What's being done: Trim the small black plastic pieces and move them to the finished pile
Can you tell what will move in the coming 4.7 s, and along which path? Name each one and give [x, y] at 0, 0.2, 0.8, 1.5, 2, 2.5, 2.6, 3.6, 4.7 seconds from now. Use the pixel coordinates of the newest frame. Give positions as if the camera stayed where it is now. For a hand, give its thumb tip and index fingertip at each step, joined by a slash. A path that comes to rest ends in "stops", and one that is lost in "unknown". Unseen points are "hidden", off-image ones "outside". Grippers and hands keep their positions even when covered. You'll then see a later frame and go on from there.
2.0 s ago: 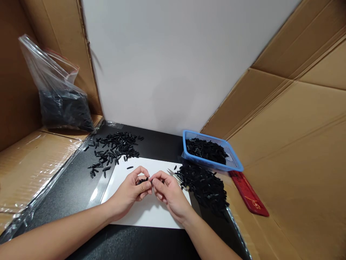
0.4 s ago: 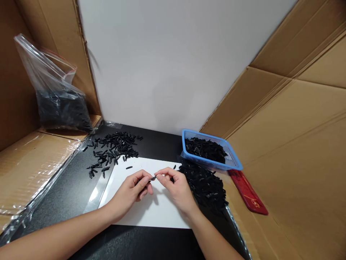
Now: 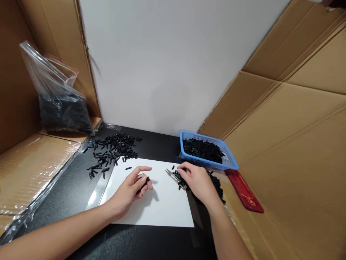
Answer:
handful of black plastic pieces: [145, 181] [143, 181] [141, 179] [141, 179] [141, 178] [137, 177] [137, 177] [139, 176] [141, 181]
left hand: [150, 173]/[152, 170] [149, 173]/[150, 170] [146, 168]/[148, 172] [150, 172]/[150, 174] [149, 171]/[148, 174] [149, 171]/[145, 177] stops
right hand: [178, 171]/[175, 174] [150, 177]/[149, 179] [149, 174]/[147, 177] [154, 171]/[151, 171] [155, 169]/[154, 170] [159, 164]/[159, 172] [159, 163]/[158, 173] [158, 163]/[157, 172] [153, 169]/[152, 171]

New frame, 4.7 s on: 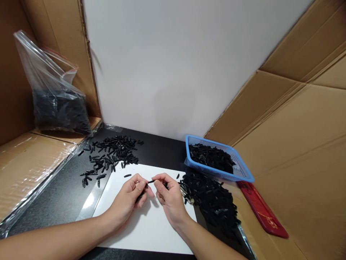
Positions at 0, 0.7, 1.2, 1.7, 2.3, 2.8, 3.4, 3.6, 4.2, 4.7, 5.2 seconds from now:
handful of black plastic pieces: [141, 194] [137, 187] [136, 188] [139, 186] [136, 188] [136, 189] [137, 187] [138, 186] [142, 192] [141, 198] [140, 197]
left hand: [148, 177]/[148, 188] [150, 180]/[153, 180] [150, 181]/[151, 180] [148, 179]/[149, 179] [151, 181]/[146, 183] [149, 182]/[147, 185] [150, 183]/[150, 182] [150, 181]/[151, 180] [155, 190]/[154, 175] [152, 183]/[157, 179] [149, 181]/[152, 177]
right hand: [155, 179]/[154, 180] [151, 181]/[153, 186] [151, 181]/[151, 185] [155, 178]/[150, 178] [160, 175]/[157, 182] [152, 180]/[151, 184] [154, 179]/[151, 178] [155, 178]/[153, 179] [146, 186]/[147, 190] [152, 180]/[151, 185] [154, 177]/[153, 182]

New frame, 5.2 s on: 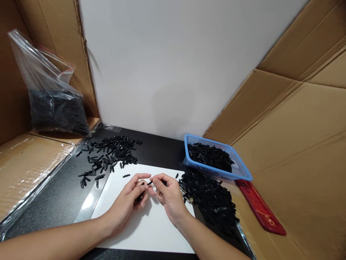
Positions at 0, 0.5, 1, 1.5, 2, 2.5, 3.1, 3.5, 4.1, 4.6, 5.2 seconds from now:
handful of black plastic pieces: [139, 197] [138, 194] [138, 192] [136, 191] [137, 196] [139, 202] [141, 192] [143, 191] [143, 191] [145, 193] [144, 195]
handful of black plastic pieces: [164, 183] [164, 188] [163, 185] [164, 184] [162, 187] [164, 184] [165, 184] [161, 193] [163, 190] stops
left hand: [147, 181]/[151, 177] [149, 182]/[146, 186] [151, 192]/[149, 190] [152, 186]/[150, 187] [148, 183]/[146, 197] [150, 184]/[148, 198] [153, 192]/[154, 186] [153, 190]/[150, 173] [153, 187]/[159, 178] [154, 190]/[152, 175] [151, 195]/[156, 178]
right hand: [152, 178]/[152, 182] [159, 173]/[159, 183] [152, 180]/[152, 184] [153, 179]/[158, 186] [148, 184]/[155, 191] [155, 179]/[156, 184] [157, 176]/[155, 179] [154, 179]/[152, 186] [156, 178]/[151, 181] [157, 175]/[156, 188] [157, 175]/[161, 187]

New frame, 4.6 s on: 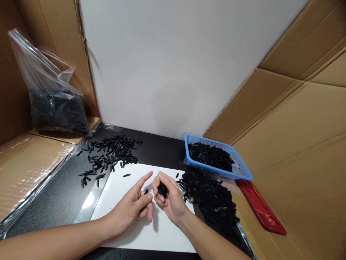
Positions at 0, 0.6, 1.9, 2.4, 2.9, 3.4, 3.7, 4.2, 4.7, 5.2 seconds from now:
handful of black plastic pieces: [145, 192] [144, 194] [142, 185] [139, 181] [145, 183] [143, 183] [145, 184] [141, 181] [140, 186] [151, 183]
handful of black plastic pieces: [163, 190] [164, 190] [163, 188] [169, 183] [168, 182] [168, 181] [169, 182] [183, 184] [172, 188] [173, 186]
left hand: [154, 190]/[152, 174] [152, 194]/[156, 177] [147, 181]/[146, 169] [144, 188]/[151, 169] [153, 183]/[156, 176] [153, 184]/[152, 184] [152, 183]/[153, 183] [150, 180]/[152, 175] [153, 183]/[151, 188] [155, 185]/[153, 190]
right hand: [157, 175]/[156, 187] [157, 174]/[161, 186] [148, 184]/[147, 182] [155, 177]/[152, 180] [158, 176]/[154, 178] [158, 176]/[154, 179] [157, 175]/[154, 179] [169, 178]/[165, 177] [156, 182]/[154, 181] [159, 180]/[156, 178]

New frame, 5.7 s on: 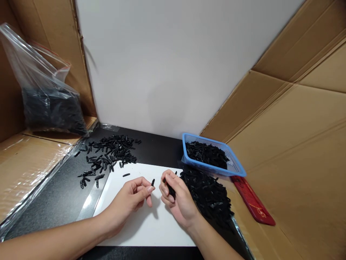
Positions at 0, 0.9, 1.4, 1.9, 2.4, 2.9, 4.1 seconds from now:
small black plastic piece: hidden [147, 190] [148, 183] [152, 187] [155, 189] [158, 187] [155, 187]
left hand: [157, 185]/[151, 194] [153, 190]/[155, 179] [156, 185]/[158, 176] [157, 189]/[156, 179] [152, 183]/[153, 182] [125, 171]/[128, 177] [146, 191]/[152, 182]
right hand: [166, 174]/[164, 182] [163, 177]/[161, 181] [166, 176]/[165, 183] [168, 171]/[164, 189] [157, 181]/[155, 186] [161, 181]/[156, 183] [158, 180]/[158, 187]

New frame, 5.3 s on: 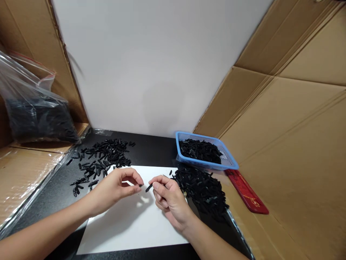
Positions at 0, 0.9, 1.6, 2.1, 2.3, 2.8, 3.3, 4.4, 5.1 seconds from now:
handful of black plastic pieces: hidden [167, 194] [161, 198] [168, 194] [163, 200] [160, 200] [169, 188] [164, 197] [163, 200]
left hand: [143, 188]/[142, 188] [146, 188]/[144, 195] [143, 192]/[143, 197] [147, 189]/[144, 195] [146, 187]/[143, 193] [144, 190]/[143, 197] [149, 187]/[144, 196] [147, 187]/[143, 191] [149, 186]/[146, 196]
right hand: [153, 183]/[151, 184] [153, 186]/[150, 186] [152, 189]/[144, 192] [158, 185]/[152, 188] [155, 188]/[147, 193] [152, 189]/[145, 194] [162, 181]/[157, 183] [151, 188]/[146, 187] [152, 188]/[146, 188]

